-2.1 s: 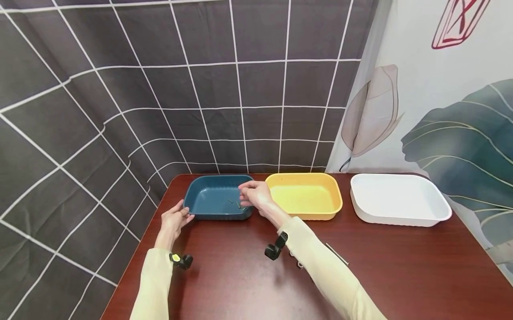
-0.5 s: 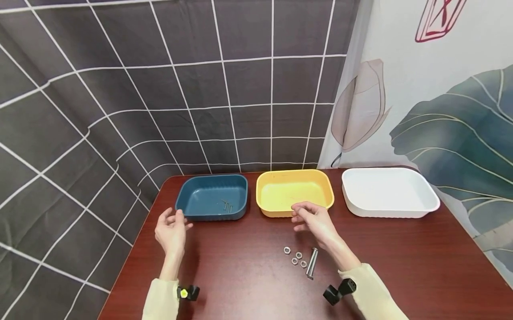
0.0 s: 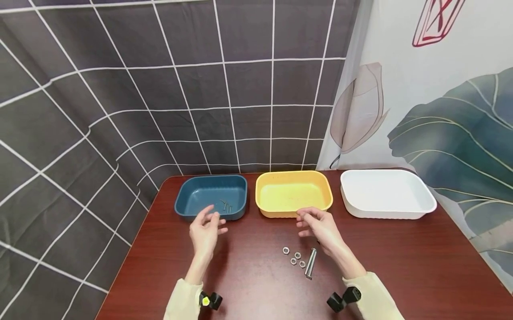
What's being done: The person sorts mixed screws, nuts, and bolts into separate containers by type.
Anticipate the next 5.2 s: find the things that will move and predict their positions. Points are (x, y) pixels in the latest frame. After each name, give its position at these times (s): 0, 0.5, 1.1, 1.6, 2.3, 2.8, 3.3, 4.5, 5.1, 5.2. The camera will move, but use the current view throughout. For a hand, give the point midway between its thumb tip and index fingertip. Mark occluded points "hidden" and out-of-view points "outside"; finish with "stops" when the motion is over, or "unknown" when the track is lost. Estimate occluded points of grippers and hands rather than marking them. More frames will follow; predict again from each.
long silver bolt: (329, 251) (329, 251) (329, 251) (329, 251) (329, 251) (329, 251) (329, 250) (330, 251) (325, 219) (323, 210)
left hand: (217, 210) (241, 211) (257, 205) (261, 203) stops
right hand: (303, 214) (310, 216) (318, 222) (326, 229) (337, 234) (346, 244) (343, 253) (341, 260) (331, 230) (328, 221)

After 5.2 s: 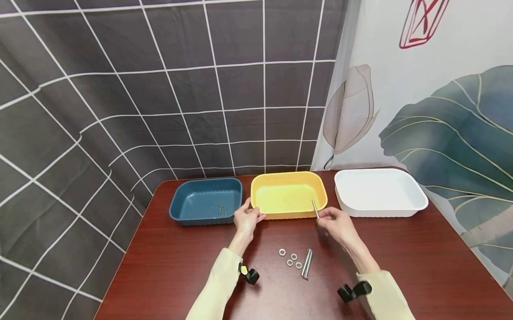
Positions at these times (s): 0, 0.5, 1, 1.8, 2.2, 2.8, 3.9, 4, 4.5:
long silver bolt: (316, 210) (297, 195) (262, 202) stops
long silver bolt: (309, 265) (309, 265) (309, 265) (309, 265) (309, 265) (308, 265) (312, 265) (313, 264) (313, 236)
right hand: (323, 221) (310, 197) (320, 206) (321, 251) (317, 263) (312, 268) (316, 267) (318, 265) (317, 235)

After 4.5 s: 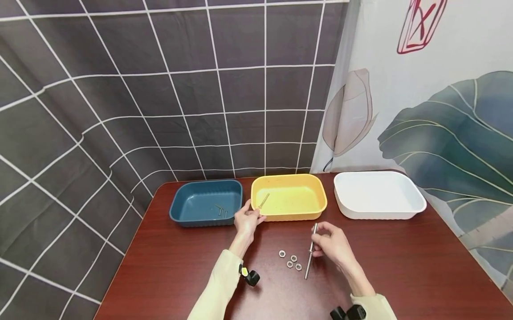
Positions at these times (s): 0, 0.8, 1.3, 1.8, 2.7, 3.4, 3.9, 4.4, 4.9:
long silver bolt: (313, 237) (302, 198) (287, 191) stops
right hand: (317, 236) (307, 194) (315, 195) (320, 218) (321, 246) (317, 254) (317, 258) (318, 260) (318, 250)

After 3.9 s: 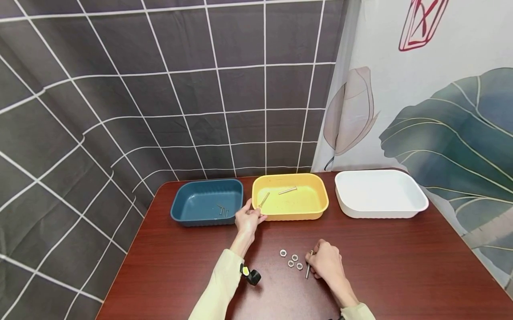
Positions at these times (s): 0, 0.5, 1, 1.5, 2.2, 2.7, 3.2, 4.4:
long silver bolt: (309, 265) (311, 265) (312, 255) (314, 217) (308, 200) (297, 207) (289, 193) (289, 193)
left hand: (259, 205) (259, 205) (259, 205) (259, 205) (259, 205) (259, 205) (260, 204) (258, 218)
right hand: (317, 257) (319, 259) (319, 249) (318, 213) (314, 195) (315, 193) (330, 197) (387, 206)

